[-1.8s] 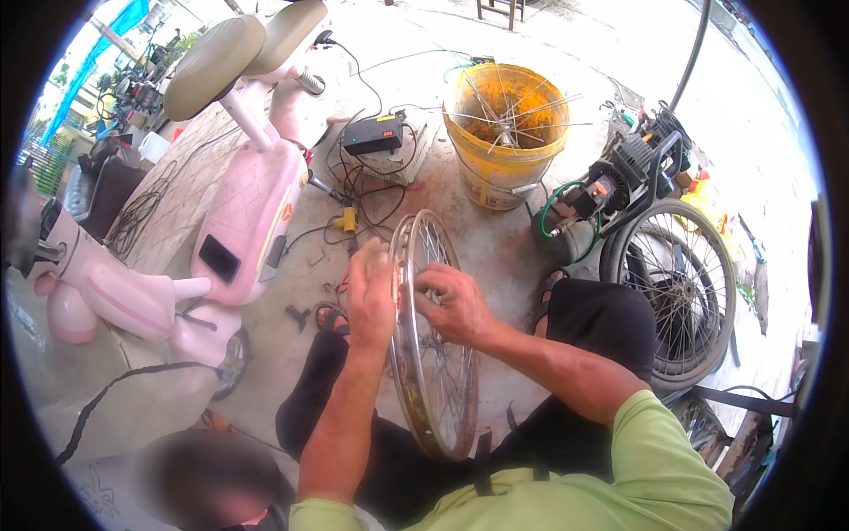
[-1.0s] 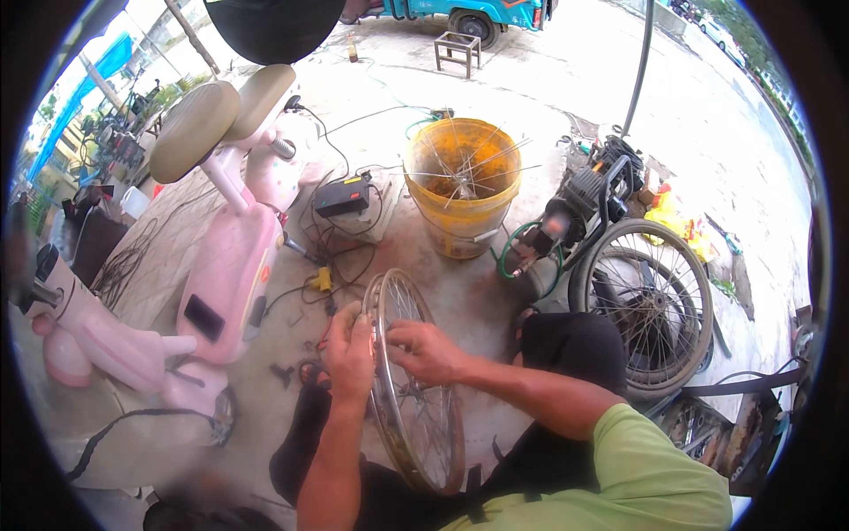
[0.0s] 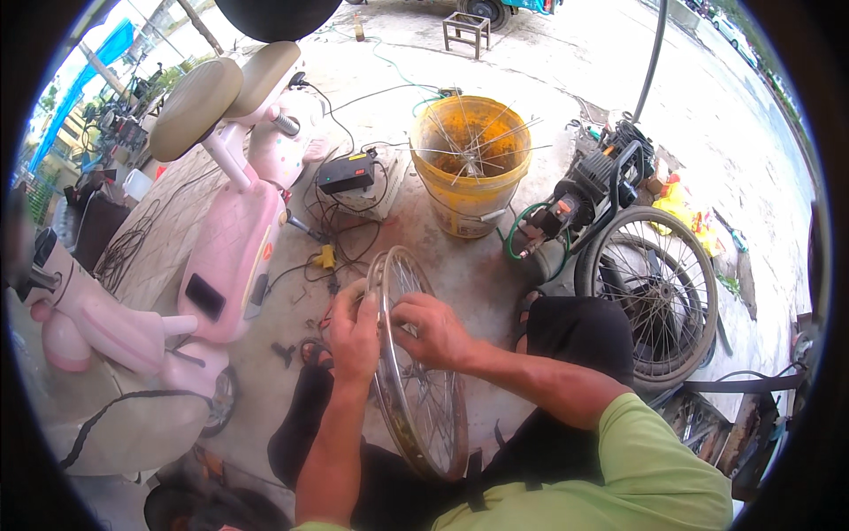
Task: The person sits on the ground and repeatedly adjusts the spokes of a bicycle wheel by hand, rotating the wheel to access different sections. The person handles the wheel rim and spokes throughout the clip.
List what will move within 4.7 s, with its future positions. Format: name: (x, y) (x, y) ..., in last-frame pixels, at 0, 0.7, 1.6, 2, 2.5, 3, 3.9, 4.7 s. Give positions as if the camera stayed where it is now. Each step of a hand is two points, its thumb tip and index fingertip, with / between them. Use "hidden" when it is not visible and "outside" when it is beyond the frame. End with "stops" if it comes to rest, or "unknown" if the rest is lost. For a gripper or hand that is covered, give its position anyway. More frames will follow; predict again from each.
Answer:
left hand: (367, 294)/(364, 283) (368, 294)/(366, 282) (366, 294)/(369, 282) (369, 293)/(370, 284) (374, 295)/(373, 282) (379, 298)/(374, 284) (381, 301)/(376, 288) (384, 303)/(380, 290)
right hand: (391, 333)/(392, 322) (393, 329)/(392, 321) (391, 332)/(391, 324) (398, 332)/(397, 320) (390, 309)/(398, 304) stops

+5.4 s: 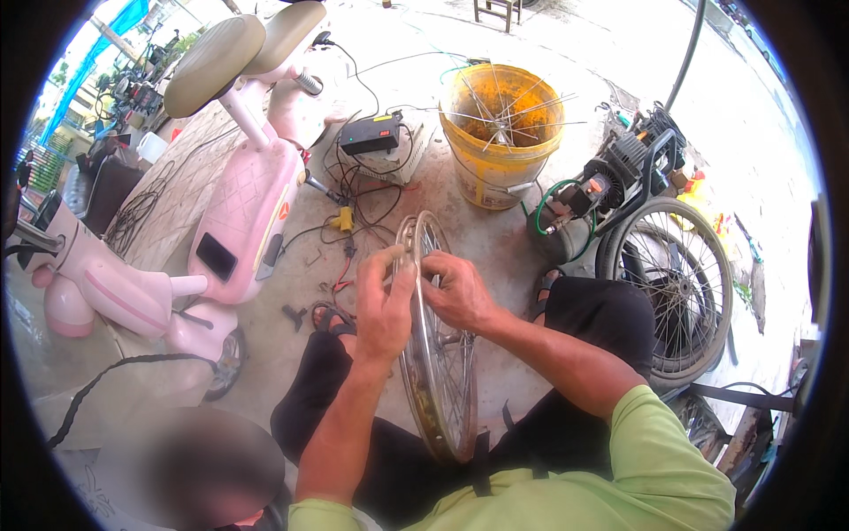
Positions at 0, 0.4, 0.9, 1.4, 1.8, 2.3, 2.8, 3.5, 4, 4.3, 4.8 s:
left hand: (407, 269)/(401, 254) (408, 272)/(403, 256) (415, 271)/(410, 252) (421, 277)/(412, 258) (424, 276)/(414, 256) (435, 278)/(421, 256) (441, 284)/(429, 262) (409, 278)/(398, 261) (414, 271)/(406, 252) (419, 278)/(412, 259) (396, 271)/(396, 252)
right hand: (409, 279)/(415, 276) (414, 281)/(421, 276) (426, 267)/(435, 258) (422, 257)/(417, 259) (423, 258)/(418, 257) (432, 263)/(438, 255) (437, 267)/(437, 263) (445, 301)/(435, 290) (441, 312)/(434, 294) (435, 289)/(431, 284) (421, 292)/(421, 285)

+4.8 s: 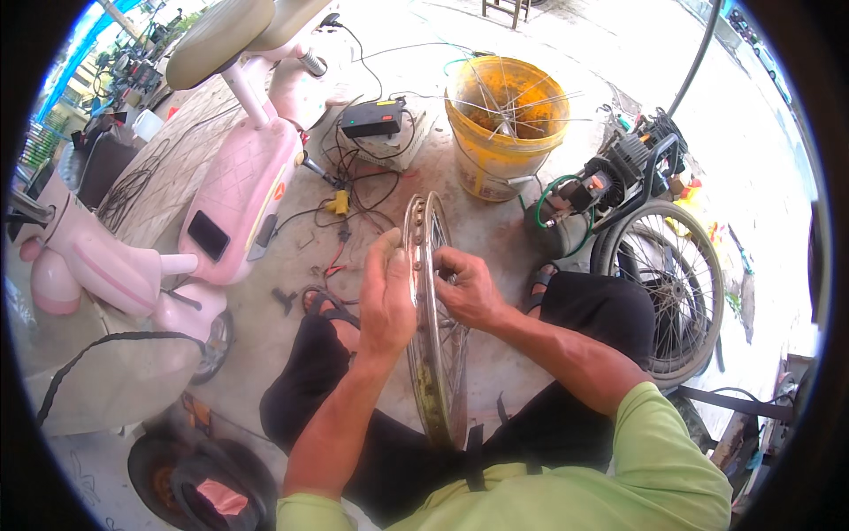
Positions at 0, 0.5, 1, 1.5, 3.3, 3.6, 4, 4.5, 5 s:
left hand: (398, 252)/(398, 234) (398, 248)/(407, 232) (400, 247)/(409, 233) (403, 248)/(403, 235) (415, 259)/(410, 240) stops
right hand: (421, 276)/(421, 270) (416, 273)/(418, 266) (418, 274)/(420, 267) (416, 273)/(415, 267) (426, 255)/(424, 250) (429, 254)/(428, 248) (428, 256)/(426, 250) (428, 257)/(421, 252) (428, 257)/(429, 250)

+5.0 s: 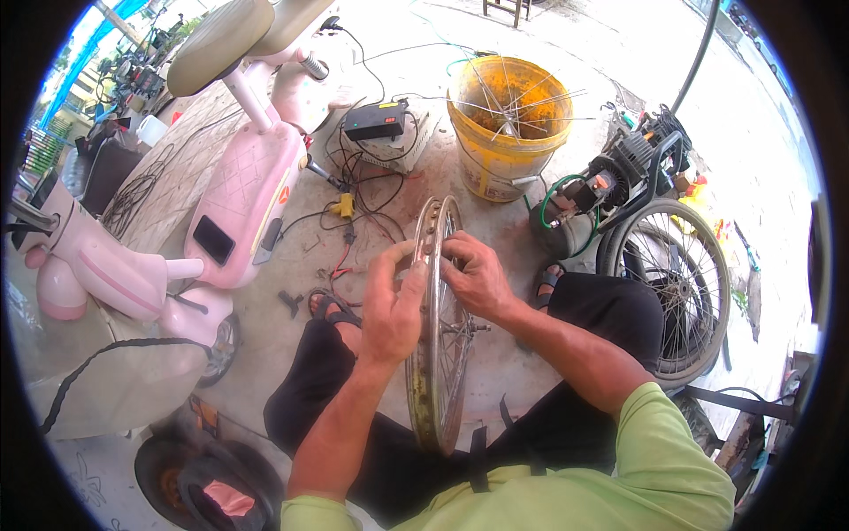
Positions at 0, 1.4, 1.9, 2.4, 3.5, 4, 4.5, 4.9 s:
bare silver spoked bicycle wheel: (439, 325) (443, 327) (443, 297) stops
right hand: (432, 260)/(432, 253) (434, 265)/(426, 256) (451, 296)/(439, 280) (431, 256)/(423, 247) (431, 255)/(427, 243) (428, 257)/(427, 244) (451, 229)/(453, 224) (442, 235)/(437, 237)

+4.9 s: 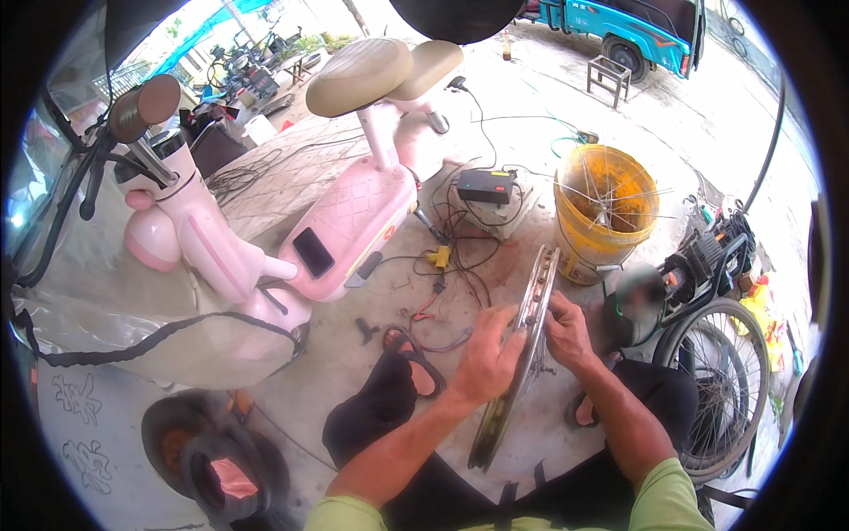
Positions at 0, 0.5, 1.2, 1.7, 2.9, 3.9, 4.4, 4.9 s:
right hand: (534, 305)/(529, 305) (533, 306)/(530, 304) (534, 309)/(530, 304) (534, 308)/(532, 305) (526, 321)/(525, 311) (533, 302)/(531, 300) (534, 303)/(532, 299) (533, 328)/(530, 315)

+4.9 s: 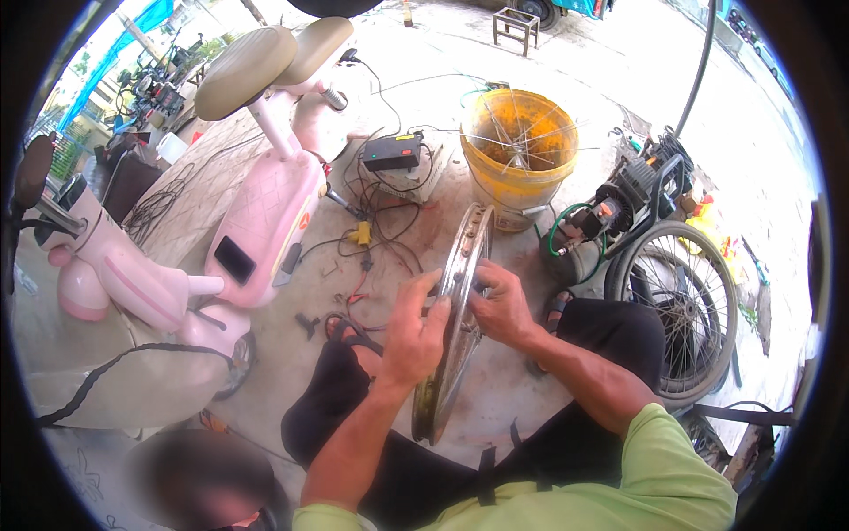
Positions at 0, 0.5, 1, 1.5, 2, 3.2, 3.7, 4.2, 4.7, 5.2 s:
left hand: (443, 300)/(438, 273) (434, 290)/(431, 266) (444, 291)/(437, 264) (430, 293)/(426, 271) (422, 275)/(419, 255) (425, 272)/(422, 252) (423, 276)/(421, 254) (430, 278)/(429, 255) (438, 280)/(432, 256) (446, 285)/(437, 260)
right hand: (458, 287)/(452, 275) (451, 279)/(447, 267) (474, 262)/(476, 249) (449, 263)/(440, 258) (444, 262)/(441, 259) (443, 265)/(442, 263) (444, 263)/(446, 258) (447, 264)/(445, 258) (456, 245)/(455, 237) (455, 244)/(455, 245)

